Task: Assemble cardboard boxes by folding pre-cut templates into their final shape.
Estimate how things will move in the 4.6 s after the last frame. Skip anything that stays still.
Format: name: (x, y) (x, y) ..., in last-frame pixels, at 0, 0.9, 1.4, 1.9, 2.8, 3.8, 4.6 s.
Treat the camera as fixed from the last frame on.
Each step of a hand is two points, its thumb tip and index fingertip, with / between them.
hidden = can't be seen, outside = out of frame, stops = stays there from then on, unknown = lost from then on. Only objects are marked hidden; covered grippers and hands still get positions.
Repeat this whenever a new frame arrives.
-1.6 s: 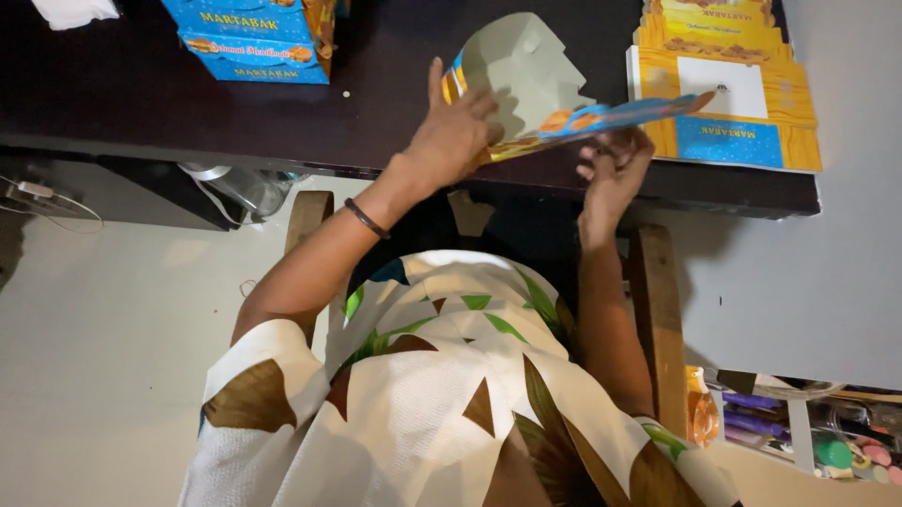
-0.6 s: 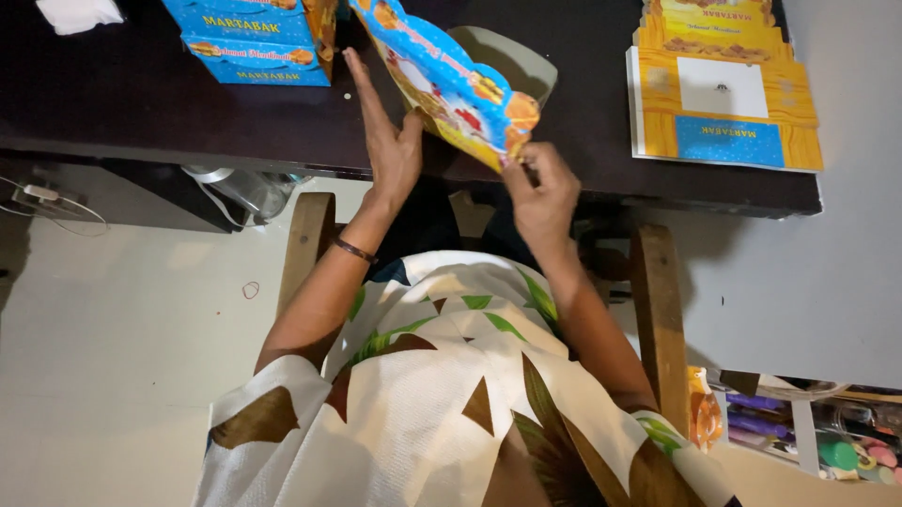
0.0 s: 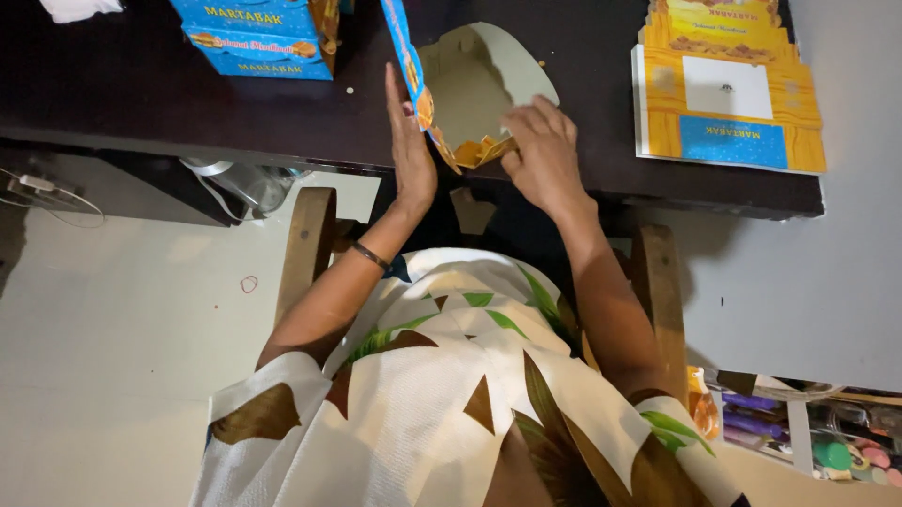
blue and yellow cardboard martabak box: (468, 93) (490, 78) (485, 75) (487, 79) (485, 73) (496, 79) (497, 72)
left hand: (405, 111)/(387, 69) (447, 83)/(423, 48) (483, 151)/(504, 132) (492, 150)/(513, 145) (481, 145)/(490, 138) (480, 147)/(465, 137) (485, 127)/(479, 133)
right hand: (518, 154)/(501, 122) (492, 149)/(501, 148) (488, 142)/(498, 145) (500, 155)/(501, 155) (500, 152)/(503, 162) (499, 146)/(495, 163) (498, 137)/(502, 153)

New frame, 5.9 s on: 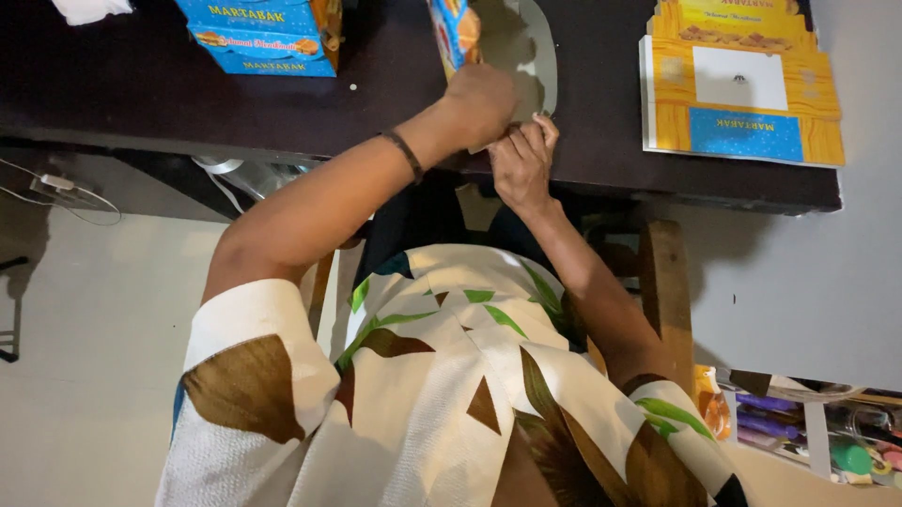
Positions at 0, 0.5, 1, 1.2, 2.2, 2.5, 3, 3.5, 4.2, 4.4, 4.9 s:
blue and yellow cardboard martabak box: (503, 62) (505, 61) (496, 55) (492, 56) (497, 67) (503, 69) (534, 83) (552, 91) (544, 88) (546, 92) (558, 102)
left hand: (487, 126)/(490, 122) (516, 108)/(503, 127) (489, 115)/(500, 111) (471, 115)/(497, 86) (493, 149)/(501, 157) (489, 144)/(494, 151) (471, 155)/(476, 160) (488, 138)/(479, 161) (484, 131)/(470, 154) (485, 133)/(472, 156) (484, 147)/(481, 155)
right hand: (500, 137)/(497, 154) (506, 137)/(497, 143) (502, 127)/(516, 136) (509, 123)/(513, 132) (479, 122)/(479, 120) (485, 120)/(484, 120) (492, 133)/(497, 130) (505, 136)/(513, 145) (498, 124)/(491, 117) (476, 103)/(489, 118) (504, 144)/(505, 139)

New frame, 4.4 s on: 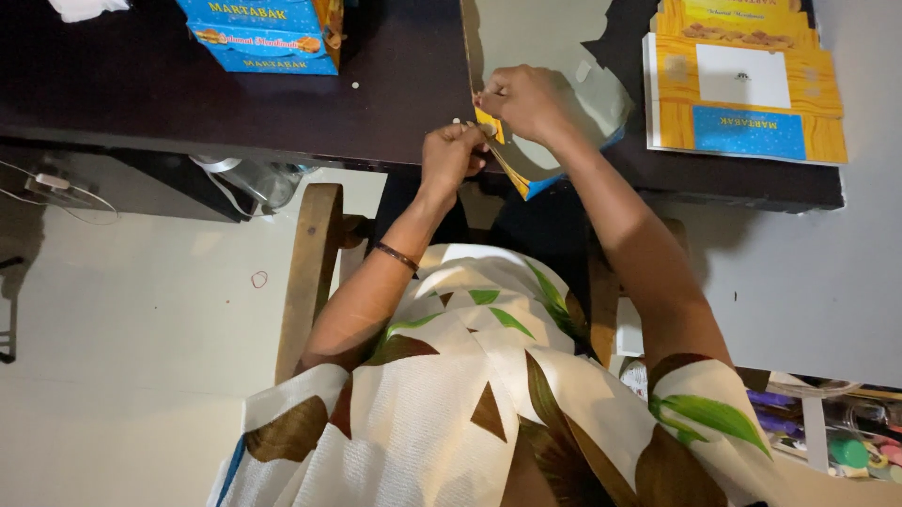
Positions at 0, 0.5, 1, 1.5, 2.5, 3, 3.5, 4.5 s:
blue and yellow cardboard martabak box: (550, 85) (562, 94) (566, 95) (565, 97) (572, 100) (576, 107) (576, 110) (573, 115)
left hand: (488, 127)/(476, 149) (487, 140)/(484, 149) (490, 144)/(480, 157) (490, 142)/(481, 160) (494, 133)/(482, 151) (496, 141)/(480, 156) (498, 142)/(488, 155) (486, 146)/(491, 148)
right hand: (478, 96)/(492, 111) (507, 138)/(508, 133) (507, 138)/(504, 134) (505, 143)/(504, 136) (507, 126)/(507, 119) (507, 135)/(508, 125) (517, 137)/(513, 117) (513, 140)/(507, 132)

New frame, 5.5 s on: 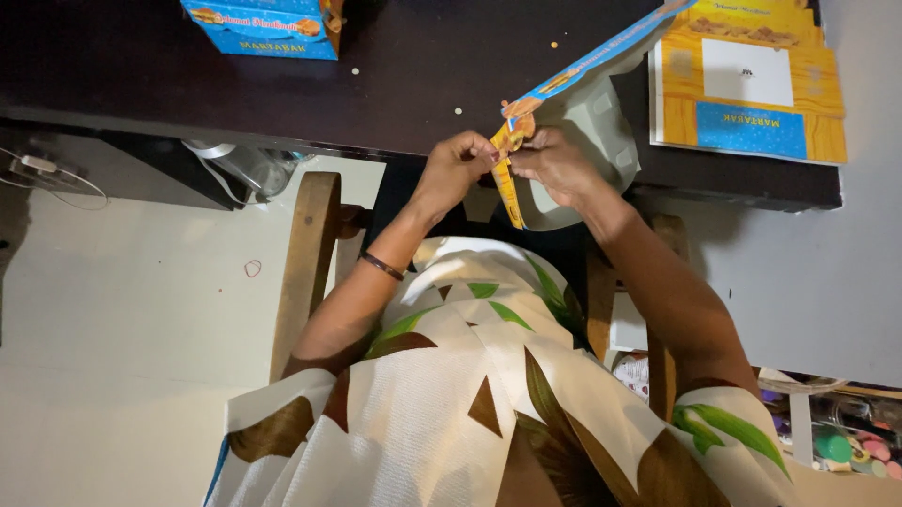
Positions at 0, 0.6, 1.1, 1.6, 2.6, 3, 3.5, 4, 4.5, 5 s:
blue and yellow cardboard martabak box: (575, 121) (574, 121) (573, 119) (569, 116) (568, 110) (568, 109) (565, 106) (554, 107) (554, 102) (546, 88)
left hand: (495, 158)/(497, 155) (498, 160)/(494, 155) (495, 162)/(491, 157) (493, 153)/(485, 145) (496, 147)/(497, 129) (482, 121)/(482, 88) (493, 72)/(508, 39) (485, 46)/(502, 26) (487, 45)/(488, 13) (638, 90)/(599, 121)
right hand: (498, 159)/(502, 150) (500, 158)/(499, 146) (500, 152)/(497, 145) (491, 163)/(497, 149) (486, 154)/(495, 111) (496, 132)/(500, 134) (580, 97)/(570, 87) (680, 25)/(687, 35) (687, 40)/(684, 14) (684, 40)/(672, 31)

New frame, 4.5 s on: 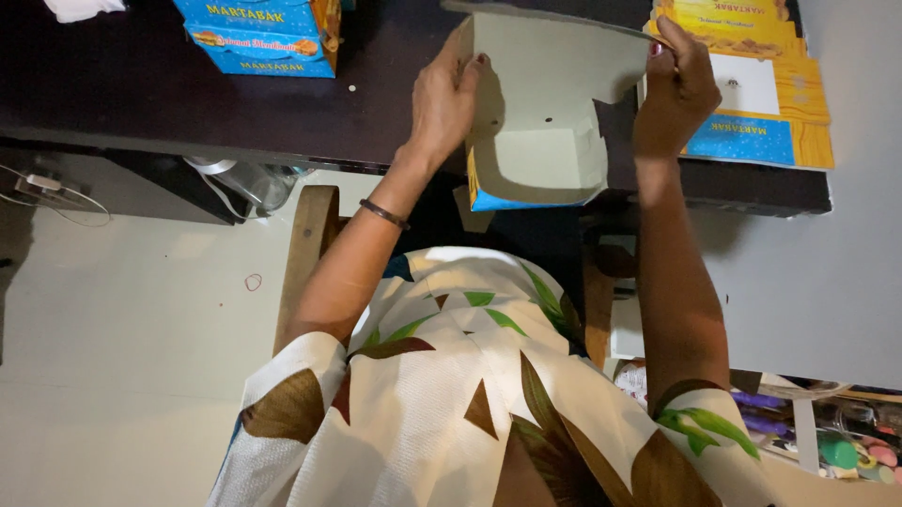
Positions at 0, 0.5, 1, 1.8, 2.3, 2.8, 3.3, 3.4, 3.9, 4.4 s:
blue and yellow cardboard martabak box: (543, 113) (534, 100) (504, 106) (496, 101) (489, 98) stops
left hand: (477, 60)/(478, 30) (618, 99)/(584, 130) (625, 87)/(595, 113) (586, 98)/(562, 118) (569, 109)/(566, 123) (568, 120)/(562, 127) (565, 123)/(567, 117) (563, 124)/(565, 116) (558, 118)/(559, 120) (554, 123)/(551, 129)
right hand: (667, 52)/(662, 28) (664, 52)/(652, 44) (632, 73)/(627, 72) (597, 94)/(598, 105) (586, 103)/(584, 104) (580, 103)/(579, 105) (576, 106)/(581, 114) (576, 106)/(580, 113) (572, 105)/(574, 115) (568, 108)/(573, 109)

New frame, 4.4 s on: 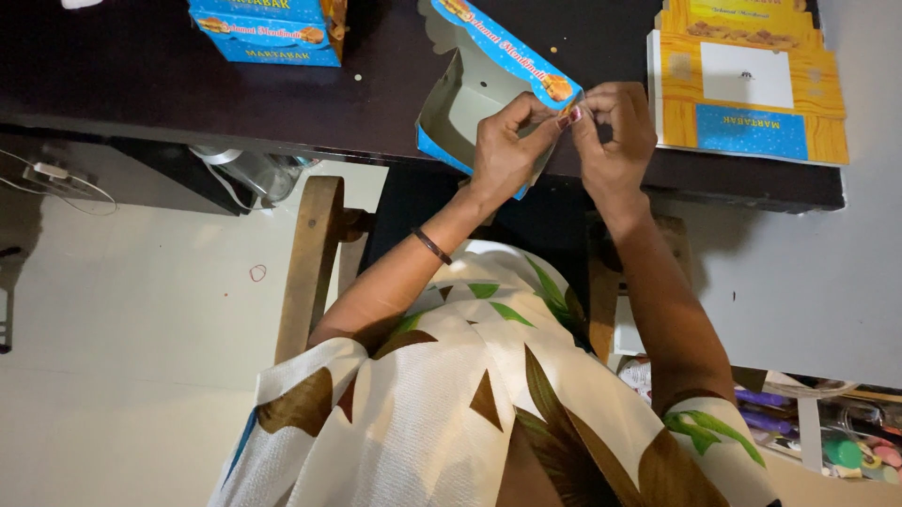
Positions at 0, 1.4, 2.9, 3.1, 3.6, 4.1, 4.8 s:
left hand: (564, 119)/(560, 124) (556, 130)/(550, 132) (556, 130)/(560, 126) (555, 128)/(561, 113) (547, 138)/(556, 104) (544, 120)/(545, 140) (544, 117)/(528, 137)
right hand: (579, 103)/(584, 104) (566, 122)/(570, 119) (569, 117)/(566, 118) (566, 117)/(564, 115) stops

